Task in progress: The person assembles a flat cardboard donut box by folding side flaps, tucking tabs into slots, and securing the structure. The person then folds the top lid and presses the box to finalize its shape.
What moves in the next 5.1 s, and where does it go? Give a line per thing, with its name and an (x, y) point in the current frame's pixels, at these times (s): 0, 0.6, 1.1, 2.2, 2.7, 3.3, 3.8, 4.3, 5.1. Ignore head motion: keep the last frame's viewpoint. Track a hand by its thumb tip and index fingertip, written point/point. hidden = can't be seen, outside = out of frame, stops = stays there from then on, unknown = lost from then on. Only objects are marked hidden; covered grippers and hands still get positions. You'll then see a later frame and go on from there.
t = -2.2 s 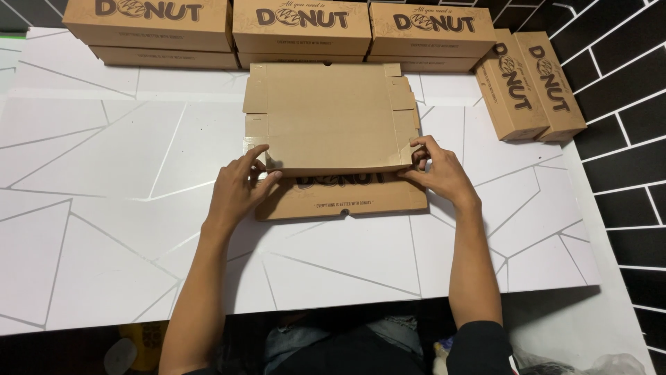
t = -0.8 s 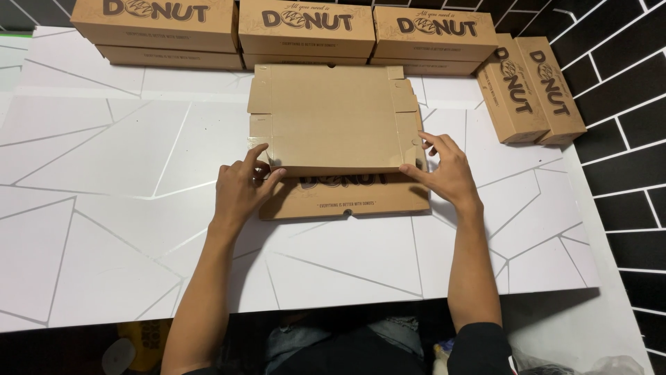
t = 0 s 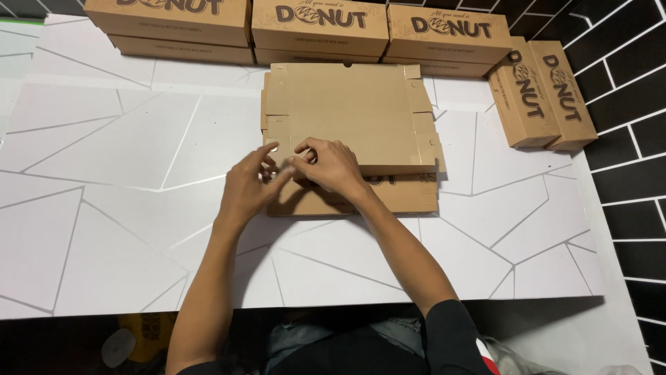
left hand: (293, 173)/(278, 146) (274, 165)/(267, 155) (290, 164)/(282, 153) (292, 164)/(287, 159) (294, 164)/(288, 157) (292, 165)/(288, 158) (294, 165)/(288, 158) (295, 167)/(288, 160) (297, 163)/(292, 157)

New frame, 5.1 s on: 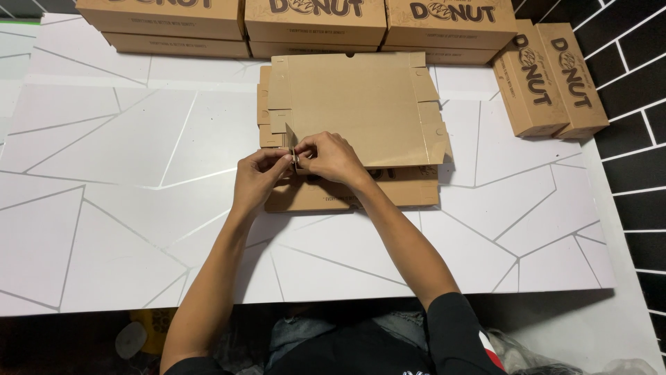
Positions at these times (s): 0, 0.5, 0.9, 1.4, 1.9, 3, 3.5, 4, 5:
brown cardboard donut box: (355, 110) (356, 111) (355, 112) (338, 113) (340, 113) (339, 113) (335, 112) stops
left hand: (293, 158)/(289, 152) (296, 162)/(293, 153) (305, 175)/(297, 150) (281, 175)/(271, 155) (403, 183)/(424, 158) (416, 165)/(421, 147) (415, 164)/(420, 148) (408, 164)/(412, 146) (406, 164)/(406, 146)
right hand: (300, 163)/(295, 154) (300, 162)/(296, 159) (301, 155)/(295, 155) (402, 114)/(399, 106) (429, 159)/(436, 147) (424, 152)/(425, 141) (423, 153)/(426, 137) (418, 150)/(428, 142) (419, 150)/(420, 146)

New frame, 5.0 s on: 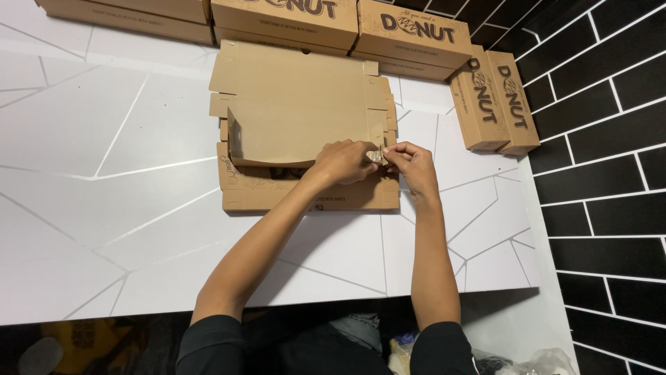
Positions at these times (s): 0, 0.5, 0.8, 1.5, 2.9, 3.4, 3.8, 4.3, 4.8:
brown cardboard donut box: (301, 107) (302, 107) (301, 107) (317, 122) stops
left hand: (371, 167)/(372, 149) (372, 167)/(373, 151) (374, 169)/(374, 153) (261, 102)/(258, 94) (230, 118)/(247, 109) (228, 118)/(252, 113) (221, 119)/(252, 112) (230, 119)/(258, 127) (239, 119)/(260, 131)
right hand: (383, 154)/(384, 150) (377, 155)/(379, 149) (374, 155)/(380, 150) (385, 175)/(388, 162) (418, 133)/(384, 131) (418, 135)/(377, 134) (417, 131)/(375, 133) (416, 133)/(375, 131) (415, 133)/(377, 128)

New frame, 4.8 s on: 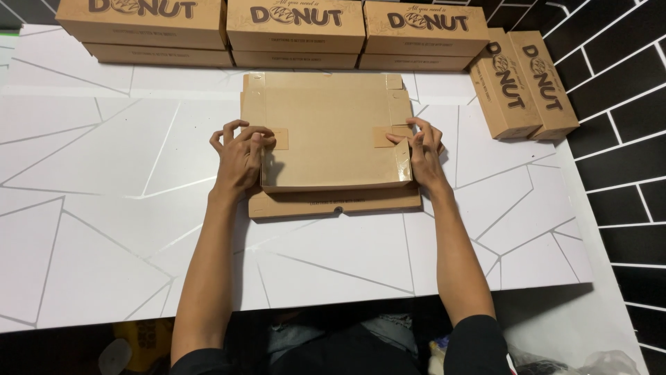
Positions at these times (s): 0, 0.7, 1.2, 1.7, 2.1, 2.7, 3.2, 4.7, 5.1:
left hand: (256, 133)/(278, 142) (244, 132)/(271, 135) (242, 129)/(265, 136) (242, 132)/(258, 120) (253, 130)/(269, 125) (257, 129)/(266, 121) (263, 138)/(249, 135) (274, 157)/(265, 149) (274, 157)/(265, 150)
right hand: (426, 129)/(390, 127) (406, 127)/(391, 132) (390, 137)/(394, 130) (432, 120)/(399, 117) (430, 118)/(393, 119) (410, 123)/(402, 118) (399, 134)/(423, 127) (254, 150)/(273, 156) (264, 147)/(272, 156)

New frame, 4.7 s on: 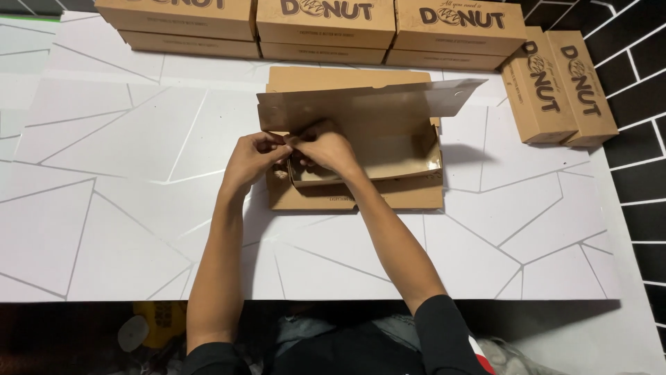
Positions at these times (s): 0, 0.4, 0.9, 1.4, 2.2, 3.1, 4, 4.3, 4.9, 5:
brown cardboard donut box: (362, 133) (362, 131) (364, 131) (365, 132) (364, 131) (360, 132) (358, 126) (359, 148) stops
left hand: (297, 151)/(288, 143) (297, 151)/(288, 143) (295, 150)/(287, 140) (297, 148)/(287, 140) (289, 152)/(288, 140) (297, 144)/(287, 136) (406, 171)/(402, 137) (429, 185)/(423, 143) (432, 195)/(423, 160) (434, 196)/(420, 163)
right hand: (279, 143)/(296, 150) (289, 141)/(295, 150) (296, 149)/(297, 150) (295, 145)/(296, 142) (290, 152)/(294, 146) (289, 156)/(301, 151) (428, 141)/(434, 146) (432, 144)/(434, 145) (444, 138)/(436, 138) (443, 137)/(435, 139)

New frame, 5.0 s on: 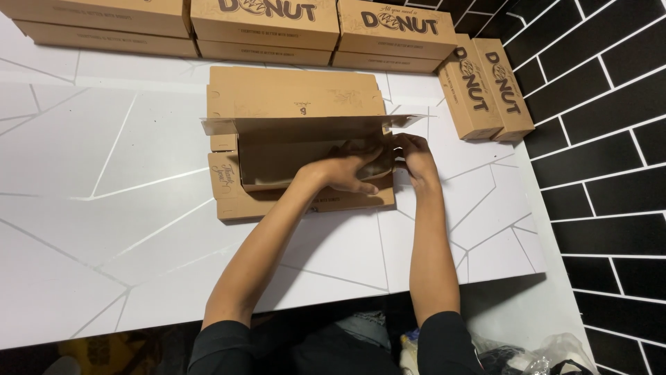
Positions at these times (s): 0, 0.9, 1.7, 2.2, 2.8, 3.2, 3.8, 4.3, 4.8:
brown cardboard donut box: (311, 147) (312, 147) (314, 146) (316, 147) (317, 143) (322, 134) (289, 141) (310, 164) (328, 156)
left hand: (387, 194)/(371, 163) (390, 190)/(372, 163) (383, 190)/(382, 163) (390, 184)/(386, 157) (330, 153)/(337, 147) (231, 122)/(212, 103) (247, 129)/(187, 102) (258, 132)/(252, 109) (253, 133)/(252, 110)
right hand: (391, 137)/(384, 139) (387, 139)/(385, 140) (384, 142)/(383, 144) (389, 139)/(387, 146) (402, 129)/(420, 116) (412, 123)/(417, 125) (361, 185)/(366, 165) (360, 150)/(371, 133) (373, 141)/(377, 127)

